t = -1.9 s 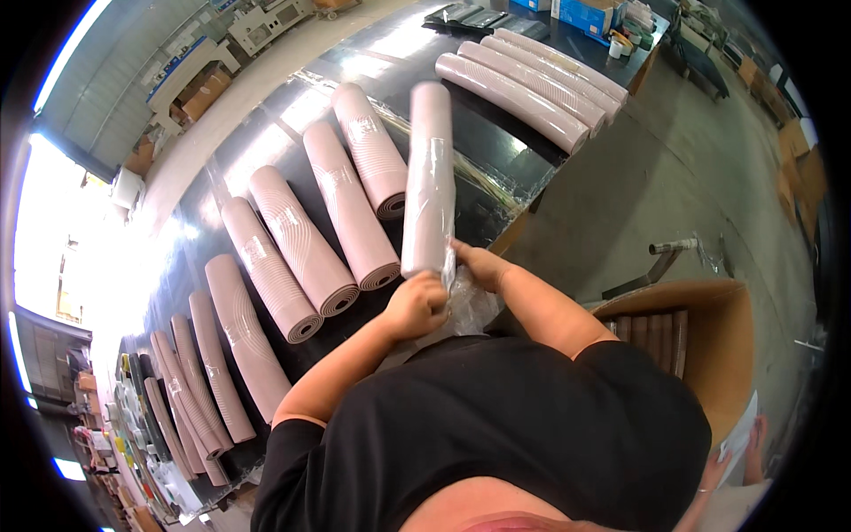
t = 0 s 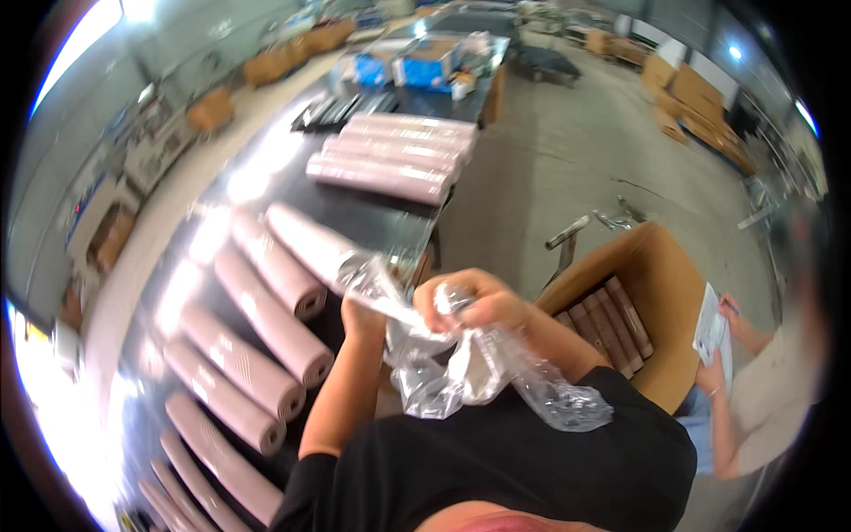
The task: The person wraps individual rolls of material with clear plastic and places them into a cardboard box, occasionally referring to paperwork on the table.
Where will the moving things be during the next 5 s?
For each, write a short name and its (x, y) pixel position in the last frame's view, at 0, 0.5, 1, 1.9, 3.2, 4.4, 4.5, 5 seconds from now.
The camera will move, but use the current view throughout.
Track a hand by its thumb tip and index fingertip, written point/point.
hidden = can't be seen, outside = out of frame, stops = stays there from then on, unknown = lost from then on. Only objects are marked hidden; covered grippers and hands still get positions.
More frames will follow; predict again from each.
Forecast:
pink rolled mat: (316, 246) (326, 241) (331, 242) (357, 280) stops
pink rolled mat: (378, 178) (378, 178) (378, 178) (377, 183) (309, 194) (355, 227) (357, 227) (352, 216)
crumpled clear plastic wad: (472, 359) (417, 349) (406, 346) (489, 340) (456, 192) (428, 163) (427, 167) (423, 150)
left hand: (359, 282)/(375, 266) (365, 295)/(368, 280) (401, 352)/(405, 336) (424, 203)/(438, 175) (315, 225)/(291, 112) (314, 170)/(314, 107) (321, 164)/(310, 105) (296, 162)/(309, 122)
right hand: (468, 325)/(444, 326) (398, 321)/(408, 318) (382, 309)/(380, 301) (470, 328)/(468, 320) (349, 212)/(336, 129) (366, 108)/(336, 114) (358, 108)/(330, 114) (358, 115)/(338, 118)

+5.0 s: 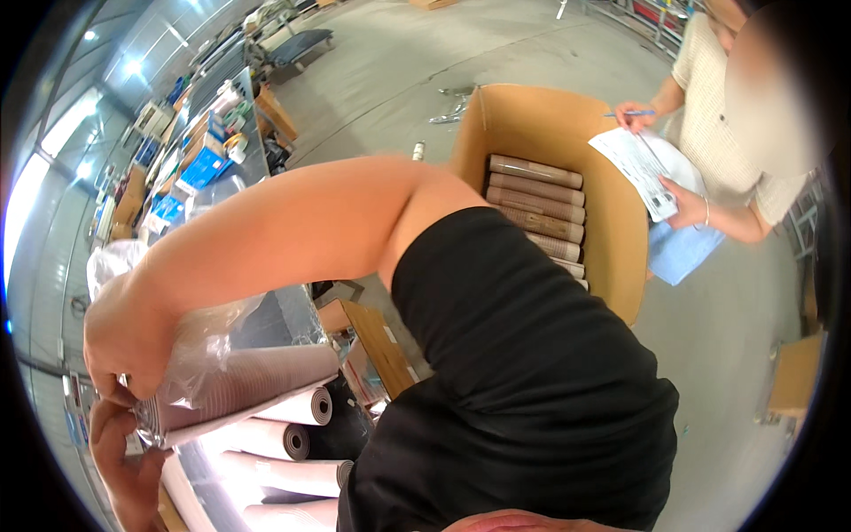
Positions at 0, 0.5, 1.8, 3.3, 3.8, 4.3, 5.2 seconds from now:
pink rolled mat: (239, 388) (244, 394) (204, 371) (209, 368) (209, 384) (206, 387) (218, 335)
crumpled clear plastic wad: (199, 339) (197, 354) (184, 332) (195, 305) (236, 361) (220, 336) (340, 330)
left hand: (162, 454)/(134, 427) (184, 468)/(128, 444) (133, 413)/(111, 362) (124, 395)/(112, 351) (195, 402)/(171, 395) (207, 413)/(202, 408) (302, 384)/(300, 383)
right hand: (141, 394)/(140, 399) (136, 405)/(136, 412) (107, 322)/(108, 321) (194, 354)/(192, 353) (200, 373)/(189, 379) (201, 354)/(189, 362) (318, 357)/(298, 347)

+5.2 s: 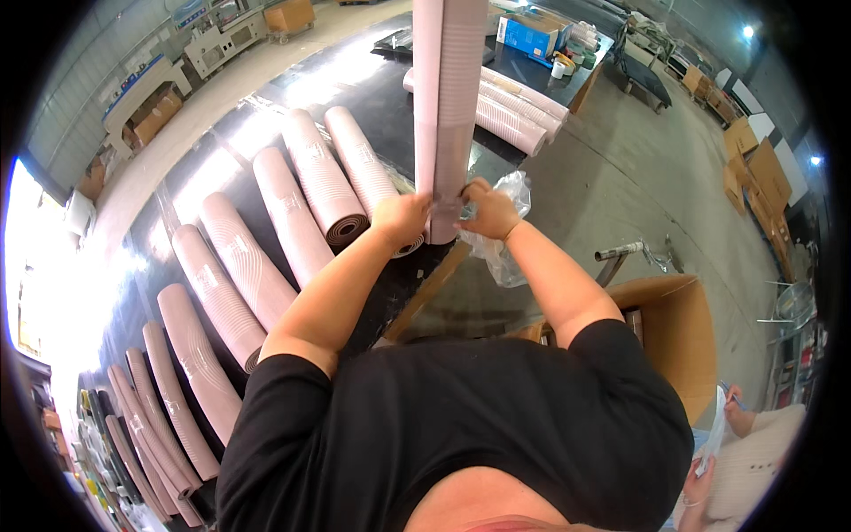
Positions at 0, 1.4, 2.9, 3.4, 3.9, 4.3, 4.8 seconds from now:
pink rolled mat: (445, 113) (426, 162) (373, 113) stops
crumpled clear plastic wad: (500, 239) (491, 225) (343, 293) outside outside outside outside
left hand: (430, 217)/(426, 214) (475, 248)/(468, 243) (308, 316)/(323, 283) outside/(220, 508) outside outside outside
right hand: (461, 225)/(464, 202) (443, 198)/(449, 193) (325, 312)/(315, 286) outside/(176, 526) outside outside outside

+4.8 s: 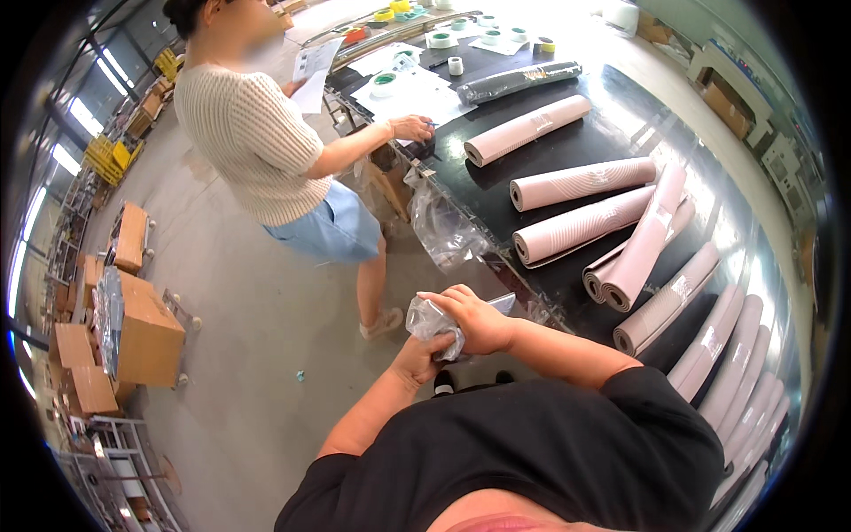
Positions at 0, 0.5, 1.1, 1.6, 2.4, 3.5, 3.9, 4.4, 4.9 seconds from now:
crumpled clear plastic wad: (435, 323) (408, 289) hidden hidden hidden hidden hidden hidden hidden
left hand: (449, 333)/(455, 312) (410, 295)/(413, 285) (400, 204)/(395, 207) (441, 74)/(446, 70) (502, 300)/(508, 293) outside outside/(707, 528) (741, 500)/(748, 485) unknown
right hand: (452, 344)/(423, 293) (438, 314)/(429, 264) (473, 235)/(468, 222) (456, 219)/(460, 216) (545, 371)/(560, 351) unknown

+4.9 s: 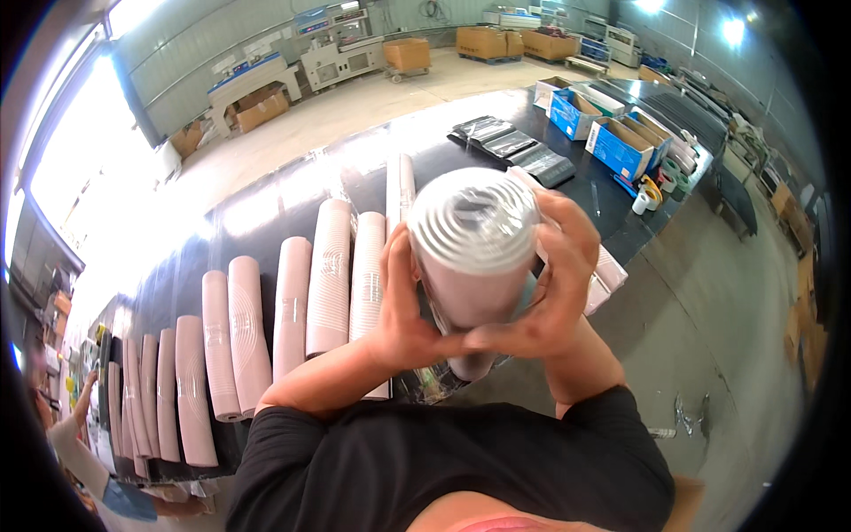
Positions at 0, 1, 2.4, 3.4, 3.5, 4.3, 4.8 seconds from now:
pink rolled mat: (472, 273) (465, 289) (464, 330) (433, 225) (438, 226) (444, 232) (419, 229)
clear plastic sleeve: (472, 273) (465, 262) (452, 342) (442, 185) (445, 189) (468, 218) (442, 288)
left hand: (478, 344)/(396, 222) (440, 327)/(473, 190) (452, 317)/(498, 263) (406, 232)/(369, 228) (416, 239)/(379, 233) (427, 225)/(429, 220) (454, 257)/(457, 243)
right hand: (464, 330)/(541, 229) (451, 333)/(513, 250) (548, 275)/(550, 251) (504, 151)/(494, 134) (487, 155)/(481, 128) (471, 196)/(439, 177) (459, 261)/(455, 262)

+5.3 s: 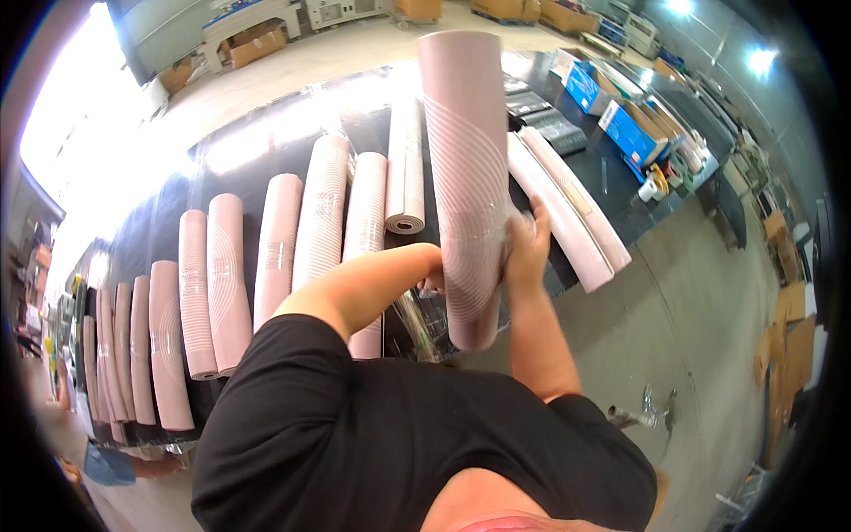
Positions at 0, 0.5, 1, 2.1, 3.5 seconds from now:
pink rolled mat: (471, 193) (470, 279) (470, 268) (452, 190) (452, 190)
pink rolled mat: (564, 219) (564, 219) (564, 219) (564, 219) (603, 193)
clear plastic sleeve: (481, 239) (472, 275) (483, 273) (612, 364) (676, 223)
left hand: (470, 280)/(476, 275) (447, 382)/(437, 354) (462, 379)/(458, 313) (509, 321)/(514, 297) (603, 263)/(609, 109)
right hand: (503, 224)/(527, 198) (494, 279)/(494, 273) (512, 268)/(503, 272) (632, 273)/(650, 259) (610, 230)/(664, 165)

